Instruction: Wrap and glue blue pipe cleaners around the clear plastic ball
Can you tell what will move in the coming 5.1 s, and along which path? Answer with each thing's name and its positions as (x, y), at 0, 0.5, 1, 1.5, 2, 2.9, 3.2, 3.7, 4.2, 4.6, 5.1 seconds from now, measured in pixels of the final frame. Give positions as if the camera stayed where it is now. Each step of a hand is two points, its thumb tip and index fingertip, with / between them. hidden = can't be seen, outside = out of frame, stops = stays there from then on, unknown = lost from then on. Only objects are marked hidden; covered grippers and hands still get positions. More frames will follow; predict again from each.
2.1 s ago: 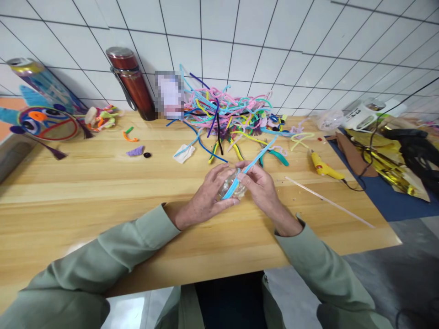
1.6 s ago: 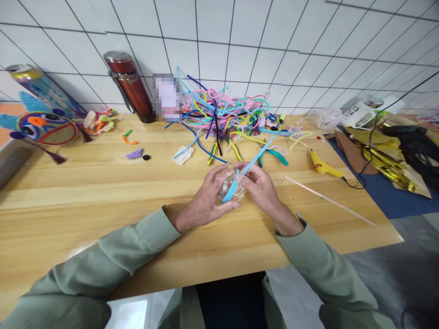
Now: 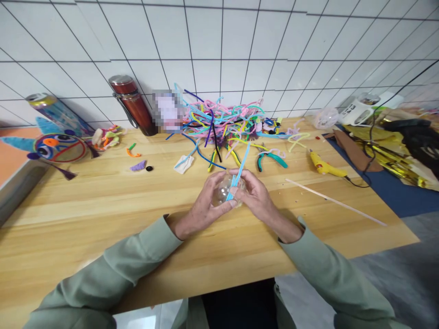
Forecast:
light blue pipe cleaner: (237, 180) (238, 185) (237, 186) (236, 185) (237, 184) (234, 185) stops
right hand: (229, 189)/(229, 174) (235, 181)/(235, 179) (234, 180)/(234, 180) (237, 180)/(235, 180) (235, 181)/(233, 175) (228, 188)/(231, 176) (226, 191)/(229, 179) (229, 185)/(231, 173) (228, 189)/(230, 177) (231, 186)/(232, 172) (229, 192)/(231, 175)

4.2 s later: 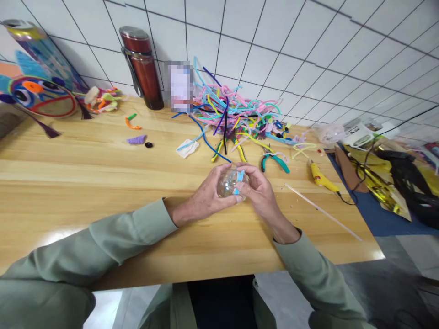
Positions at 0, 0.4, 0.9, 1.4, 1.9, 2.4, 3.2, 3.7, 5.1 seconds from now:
light blue pipe cleaner: (239, 180) (240, 182) (238, 182) (239, 184) (239, 186) (238, 187) (237, 191) (235, 190) (231, 183)
yellow hot glue gun: (321, 179) (321, 179) (321, 179) (321, 179) (321, 179) (321, 179) (321, 179) (321, 179) (356, 169)
left hand: (241, 199)/(235, 167) (239, 202)/(237, 169) (239, 200)/(236, 168) (240, 203)/(239, 174) (240, 204)/(240, 174) (240, 203)/(239, 173) (235, 204)/(241, 176) (234, 202)/(240, 174) (234, 196)/(234, 169)
right hand: (236, 183)/(237, 171) (240, 180)/(240, 166) (236, 185)/(239, 169) (236, 188)/(237, 170) (243, 190)/(244, 175) (240, 192)/(241, 180) (249, 200)/(252, 180) (310, 205)/(310, 211) (338, 174)/(338, 168)

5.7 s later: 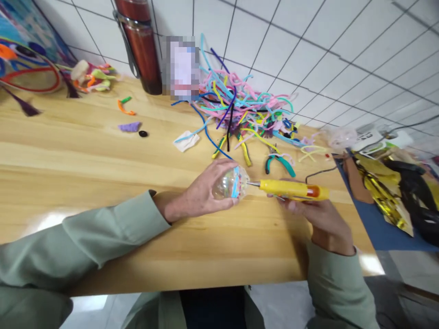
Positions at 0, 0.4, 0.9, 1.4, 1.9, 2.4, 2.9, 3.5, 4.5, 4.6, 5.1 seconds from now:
yellow hot glue gun: (292, 190) (284, 193) (279, 193) stops
right hand: (285, 203)/(277, 193) (279, 205)/(273, 199) (274, 204)/(268, 202) (273, 204)/(266, 200) (272, 204)/(266, 202) (272, 204)/(266, 200) (270, 205)/(267, 201) (271, 204)/(267, 200) (272, 204)/(267, 196) (272, 204)/(267, 197) (272, 204)/(269, 203)

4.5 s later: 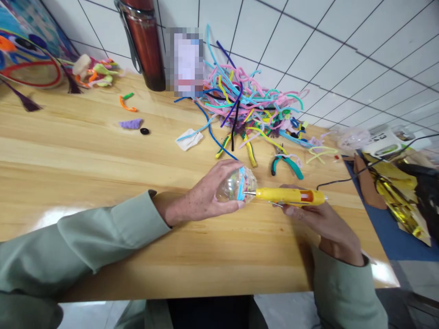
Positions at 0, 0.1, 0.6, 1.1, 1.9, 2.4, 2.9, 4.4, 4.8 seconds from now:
yellow hot glue gun: (287, 196) (287, 196) (285, 198) (288, 196) (287, 198) (357, 170) (336, 189) (340, 191) (340, 191)
right hand: (281, 209)/(274, 200) (282, 210)/(274, 202) (282, 210)/(278, 208) (283, 209)/(277, 206) (283, 210)/(277, 208) (337, 181)/(336, 175) (336, 194)/(338, 184) (241, 198)/(247, 168) (241, 198)/(247, 169)

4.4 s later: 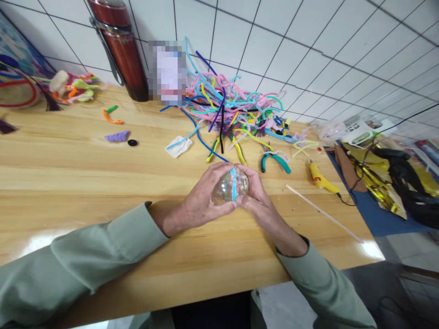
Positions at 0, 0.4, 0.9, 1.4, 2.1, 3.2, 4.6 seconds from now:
teal-handled pliers: (272, 158) (272, 158) (272, 158) (272, 158) (273, 158) (294, 188) (273, 202)
right hand: (234, 197)/(237, 168) (234, 197)/(237, 169) (234, 198)/(237, 168) (234, 198)/(235, 169) (280, 164)/(277, 157) (275, 184)/(264, 181) (251, 199)/(248, 195)

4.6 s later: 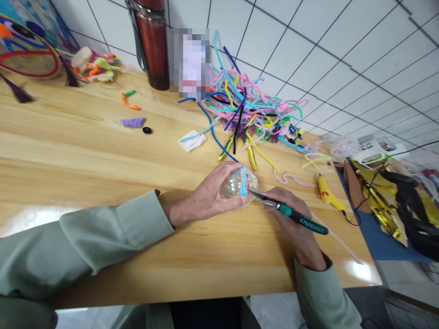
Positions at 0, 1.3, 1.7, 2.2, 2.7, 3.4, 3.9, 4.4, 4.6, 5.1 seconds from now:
teal-handled pliers: (287, 211) (282, 210) (282, 210) (280, 210) (282, 211) (283, 210) (281, 211) (277, 215) (273, 217) (271, 215)
right hand: (263, 205)/(260, 201) (260, 204)/(257, 201) (259, 204)/(256, 200) (258, 203)/(256, 199) (258, 203)/(256, 199) (259, 202)/(257, 199) (257, 205)/(255, 200) (254, 204)/(250, 198) stops

